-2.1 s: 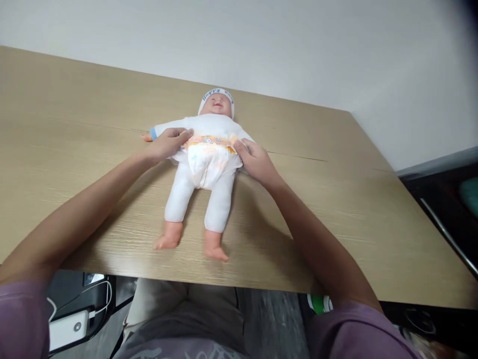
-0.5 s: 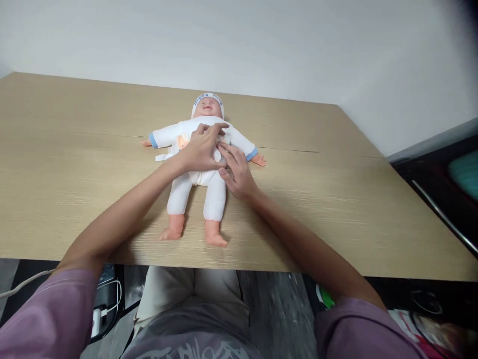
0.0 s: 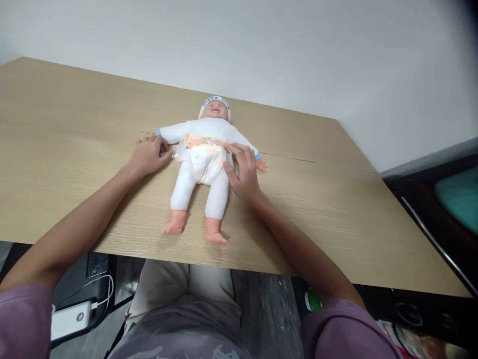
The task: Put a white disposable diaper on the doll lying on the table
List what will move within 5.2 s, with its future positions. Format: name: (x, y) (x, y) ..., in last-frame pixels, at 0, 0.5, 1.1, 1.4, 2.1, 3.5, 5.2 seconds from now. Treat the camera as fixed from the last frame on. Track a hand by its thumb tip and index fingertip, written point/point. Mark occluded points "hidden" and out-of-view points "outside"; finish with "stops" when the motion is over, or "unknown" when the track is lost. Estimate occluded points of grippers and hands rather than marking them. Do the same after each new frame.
left hand: (173, 154)/(165, 152) (172, 151)/(163, 154) (193, 129)/(187, 136) (196, 137)/(190, 142) (198, 182)/(191, 183) (200, 177)/(188, 169) (203, 175)/(198, 175)
right hand: (226, 161)/(220, 145) (182, 149)/(184, 131) (190, 140)/(184, 126) (194, 140)/(188, 126) (211, 200)/(211, 200) (210, 183)/(214, 178) (214, 182)/(215, 182)

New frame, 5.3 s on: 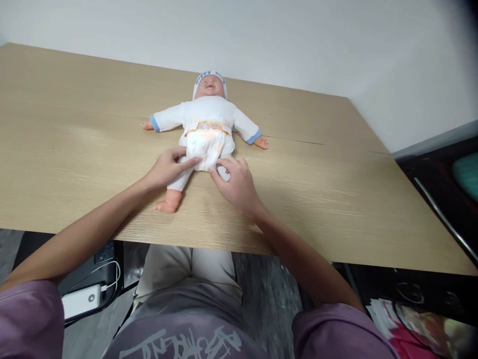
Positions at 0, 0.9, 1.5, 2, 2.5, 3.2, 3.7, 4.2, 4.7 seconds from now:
baby doll in white outfit: (208, 127) (208, 127) (208, 127) (208, 127) (208, 127) (208, 127) (209, 129) (267, 229) (213, 338)
white disposable diaper: (207, 146) (206, 146) (207, 146) (206, 145) (207, 145) (208, 148) (209, 152) (294, 266) (231, 347)
right hand: (211, 169)/(211, 169) (218, 160)/(229, 158) (218, 159)/(225, 161) (214, 159)/(218, 164) (219, 160)/(221, 162) (237, 129)/(243, 115) (235, 127)/(235, 126) (269, 170)/(258, 151) (222, 277)/(209, 257)

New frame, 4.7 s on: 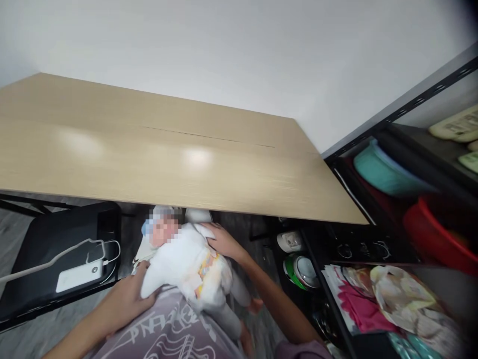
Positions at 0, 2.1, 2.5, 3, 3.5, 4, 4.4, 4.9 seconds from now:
baby doll in white outfit: (198, 267) (189, 256) (181, 255) (180, 263) (180, 255) (189, 284) (203, 195) (200, 165)
white disposable diaper: (211, 279) hidden hidden (196, 215) (196, 215) hidden hidden hidden
left hand: (155, 291)/(153, 274) (227, 268)/(228, 254) (211, 273)/(216, 252) (215, 298)/(221, 280) (175, 276)/(175, 265) (144, 289)/(139, 262) (175, 189)/(165, 177) (178, 157)/(168, 153)

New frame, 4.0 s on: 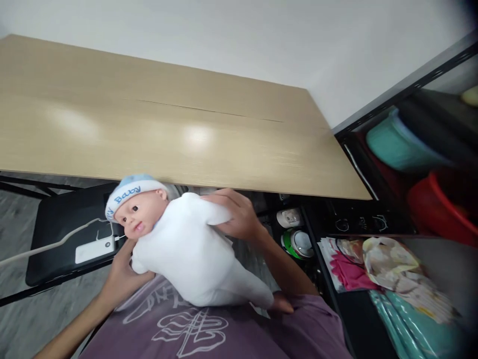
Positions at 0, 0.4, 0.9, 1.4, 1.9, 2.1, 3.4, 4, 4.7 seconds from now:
baby doll in white outfit: (198, 254) (208, 173) (203, 143) (203, 112) (204, 105) (205, 106) (202, 98) stops
left hand: (155, 259)/(148, 237) (178, 168)/(167, 156) (179, 134)/(167, 130) (184, 103)/(172, 98) (174, 104)/(165, 92) (172, 105)/(163, 93) (187, 238)/(180, 234) (187, 236)/(186, 240) (190, 233)/(186, 236)
right hand: (209, 215)/(200, 202) (237, 161)/(241, 158) (226, 139)/(230, 141) (222, 111)/(228, 111) (226, 112)/(231, 103) (229, 112)/(234, 102) (203, 210)/(201, 209) stops

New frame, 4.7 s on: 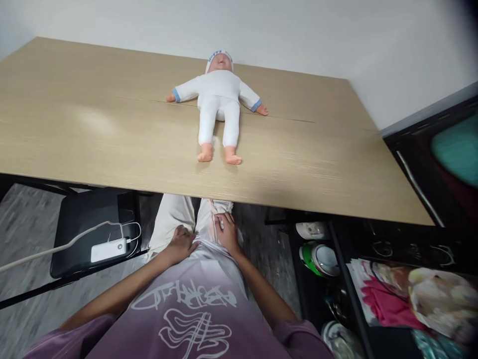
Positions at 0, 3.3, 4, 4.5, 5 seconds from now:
white disposable diaper: (220, 211) (226, 218) (238, 221) (275, 243) (294, 252)
right hand: (217, 218)/(214, 220) (223, 216)/(230, 210) (237, 218)/(248, 214) (282, 237)/(297, 239) (283, 262)/(326, 272)

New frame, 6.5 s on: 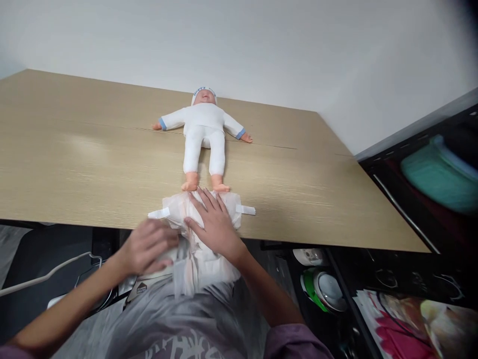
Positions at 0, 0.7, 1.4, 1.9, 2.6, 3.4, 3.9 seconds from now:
baby doll in white outfit: (204, 127) (205, 128) (215, 109) (215, 107) (202, 124) stops
white disposable diaper: (203, 234) (203, 226) (200, 172) (198, 164) (198, 163) (197, 162) (203, 130)
left hand: (174, 260)/(179, 245) (212, 180)/(220, 179) (223, 117)/(223, 104) (222, 116)/(221, 105) (189, 159)/(198, 147) (183, 182)/(189, 168) (193, 115)/(188, 122)
right hand: (185, 218)/(188, 193) (186, 218)/(189, 195) (184, 145)/(188, 137) (192, 144)/(192, 139) (221, 156)/(210, 146) (209, 182)/(205, 168) (218, 114)/(215, 121)

